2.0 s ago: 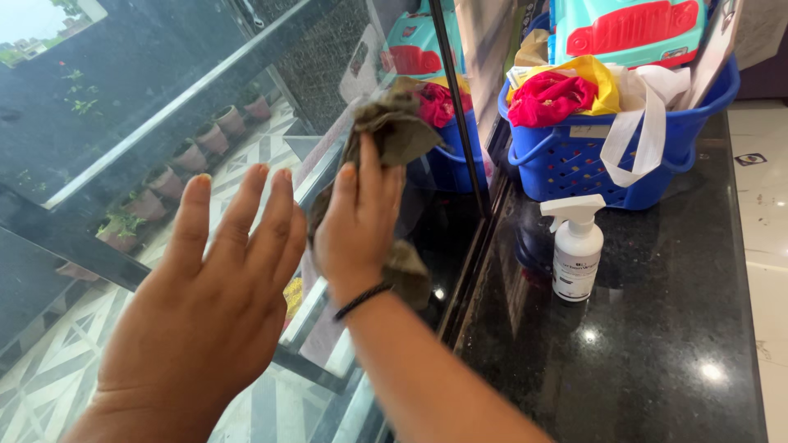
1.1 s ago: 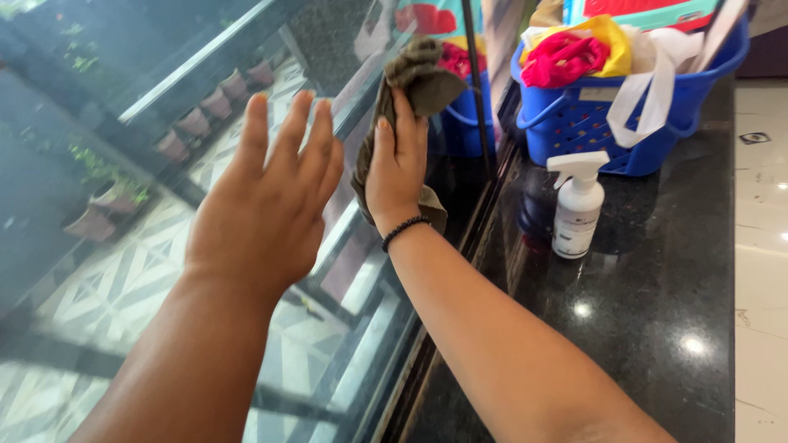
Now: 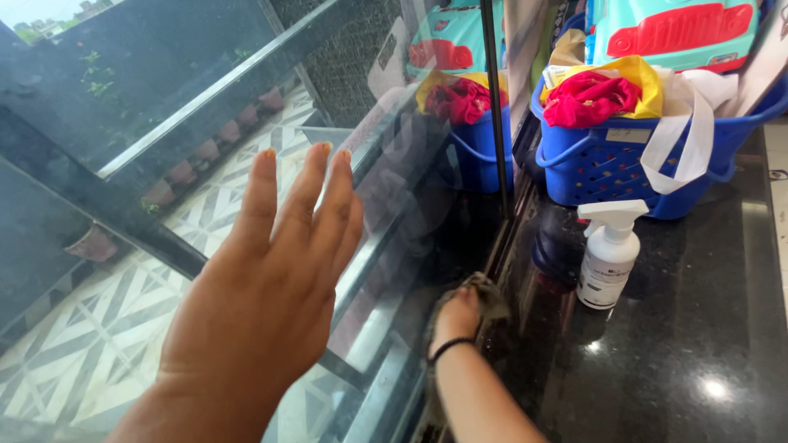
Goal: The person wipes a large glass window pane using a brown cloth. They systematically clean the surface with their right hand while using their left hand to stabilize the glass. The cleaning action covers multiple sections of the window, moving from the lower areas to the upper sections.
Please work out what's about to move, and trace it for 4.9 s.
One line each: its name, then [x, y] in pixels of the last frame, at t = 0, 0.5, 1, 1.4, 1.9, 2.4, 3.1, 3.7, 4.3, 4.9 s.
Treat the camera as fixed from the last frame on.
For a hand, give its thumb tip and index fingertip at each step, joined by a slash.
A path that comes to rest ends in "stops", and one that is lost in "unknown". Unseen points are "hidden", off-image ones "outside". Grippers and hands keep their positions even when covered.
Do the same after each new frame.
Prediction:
brown cloth: [470, 305] [444, 354] [434, 363] [435, 353] [432, 351] [433, 329] [434, 319] [392, 298] [407, 191] hidden
left hand: [335, 268]/[345, 184] [322, 266]/[334, 191] [331, 258]/[349, 184] [328, 255]/[345, 182] [310, 249]/[326, 178] [302, 224]/[326, 167] [310, 226]/[331, 173] [317, 247]/[328, 171] [179, 269]/[180, 124] unknown
right hand: [460, 284]/[462, 274] [435, 331]/[443, 321] [424, 360]/[426, 343] [425, 349]/[424, 335] [423, 337]/[419, 323] [421, 320]/[418, 306] [425, 311]/[419, 298] [368, 301]/[377, 270] [389, 182]/[405, 164] unknown

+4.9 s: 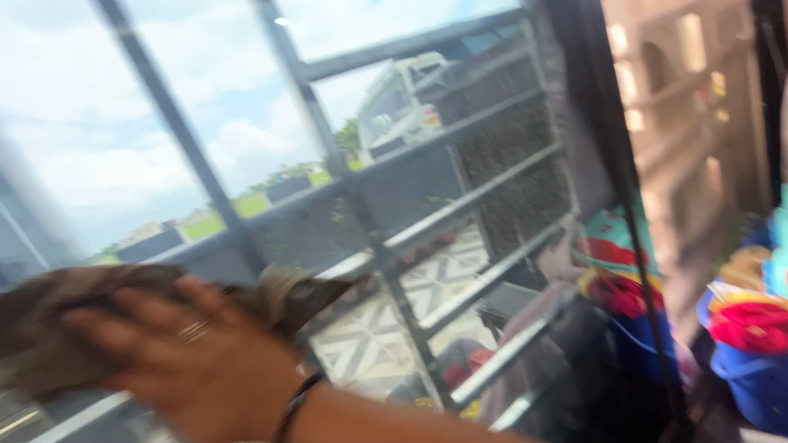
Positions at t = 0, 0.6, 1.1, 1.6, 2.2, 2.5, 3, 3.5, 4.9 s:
brown cloth: [123, 314] [247, 121] outside [110, 122] outside outside [160, 111] [162, 128] outside
right hand: [126, 393]/[94, 366] [189, 117]/[204, 84] outside [37, 133]/[53, 80] outside outside [93, 117]/[116, 65] [88, 126]/[131, 91] outside

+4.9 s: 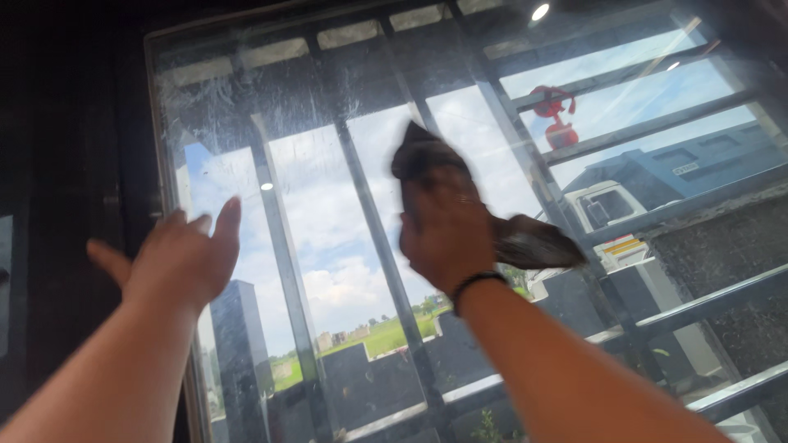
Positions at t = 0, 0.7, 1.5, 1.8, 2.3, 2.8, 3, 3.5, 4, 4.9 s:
brown cloth: [458, 203] [291, 354] [555, 261] [602, 263] [433, 279] [615, 221] [612, 229] [577, 242] [685, 190] [760, 154]
left hand: [227, 204]/[206, 216] [233, 227]/[217, 222] [330, 313]/[287, 276] [345, 294]/[301, 253] [377, 300]/[332, 262] [382, 295]/[342, 255] [474, 275]/[453, 227] [539, 269]/[512, 231] [538, 276]/[513, 233] [551, 274]/[534, 226]
right hand: [408, 220]/[410, 180] [215, 402]/[225, 359] [505, 271]/[516, 229] [544, 260]/[571, 231] [407, 318]/[400, 269] [579, 220]/[580, 184] [571, 224]/[573, 192] [540, 251]/[528, 222] [633, 189]/[641, 154] [713, 169]/[735, 136]

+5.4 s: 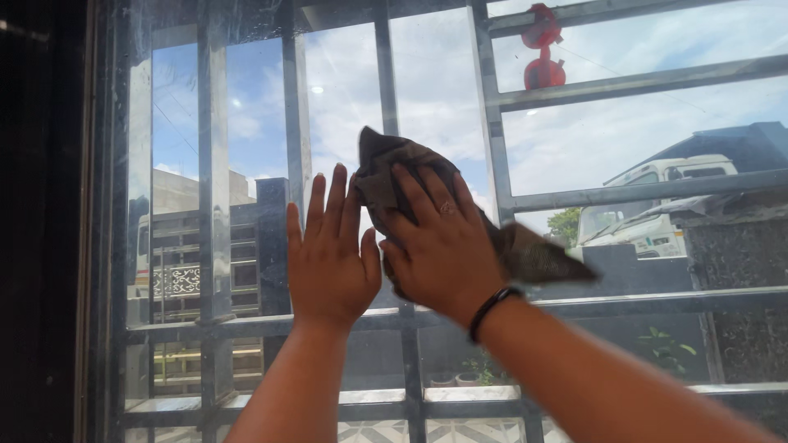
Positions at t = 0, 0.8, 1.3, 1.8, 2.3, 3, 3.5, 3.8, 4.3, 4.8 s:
brown cloth: [437, 209] [576, 211] [734, 91] [673, 221] [731, 128] [576, 178] outside outside [667, 239] [698, 298]
left hand: [366, 231]/[355, 180] [360, 229]/[350, 174] [365, 223]/[354, 172] [497, 225]/[481, 172] [507, 235]/[498, 177] [504, 235]/[492, 180] [506, 236]/[497, 177] [508, 234]/[497, 177] [506, 241]/[498, 185] [510, 238]/[503, 182]
right hand: [387, 242]/[382, 207] [512, 227]/[519, 198] [651, 116]/[658, 72] [593, 210]/[616, 165] [657, 138]/[663, 100] [537, 199]/[523, 161] outside outside [610, 251]/[609, 211] [619, 284]/[646, 237]

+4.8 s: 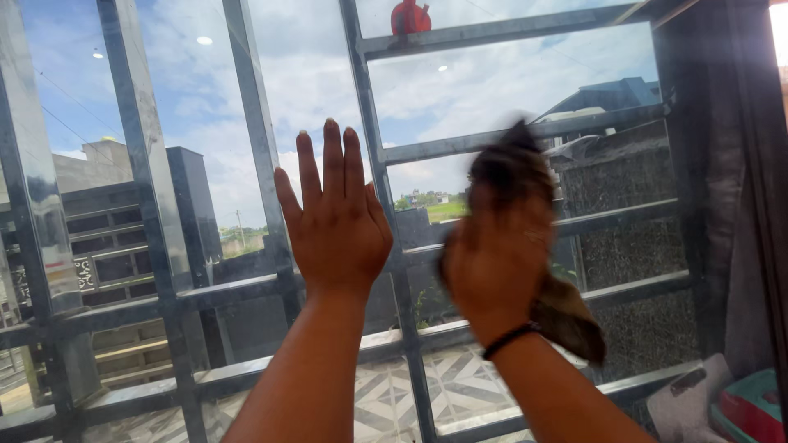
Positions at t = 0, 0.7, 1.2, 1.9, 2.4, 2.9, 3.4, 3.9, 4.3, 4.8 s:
brown cloth: [520, 228] [687, 177] [428, 231] [143, 296] [310, 252] outside outside outside outside outside
left hand: [362, 188]/[347, 131] [353, 194]/[336, 137] [318, 210]/[304, 150] [75, 274]/[38, 208] outside outside outside outside outside outside
right hand: [462, 223]/[482, 178] [668, 158]/[709, 137] [385, 255]/[385, 206] [81, 312]/[102, 259] [256, 224]/[305, 196] outside outside outside outside outside

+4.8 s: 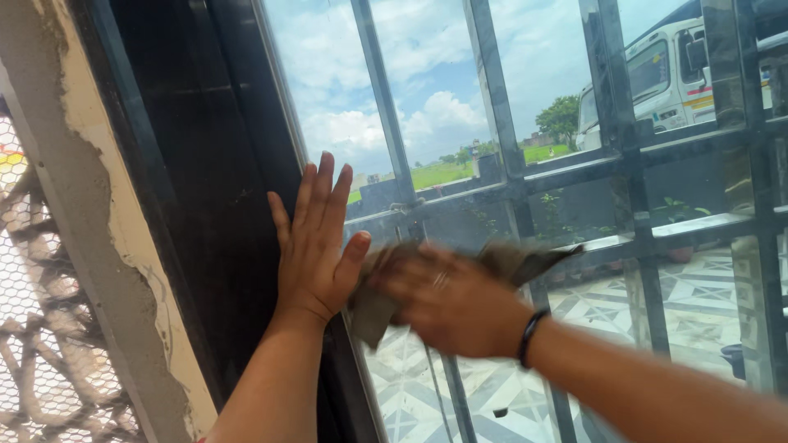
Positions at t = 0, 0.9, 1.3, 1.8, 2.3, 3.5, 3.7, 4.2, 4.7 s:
brown cloth: [431, 277] [565, 170] [499, 213] [420, 264] [617, 218] [675, 263] [580, 249] [600, 146] [553, 182]
left hand: [367, 233]/[348, 168] [347, 231]/[346, 175] [346, 228]/[344, 175] [371, 243]/[308, 177] [371, 242]/[305, 178] [403, 269]/[377, 203] [398, 262]/[380, 202] [406, 256]/[373, 194] [413, 270]/[374, 206]
right hand: [418, 334]/[414, 321] [527, 212]/[526, 175] unknown

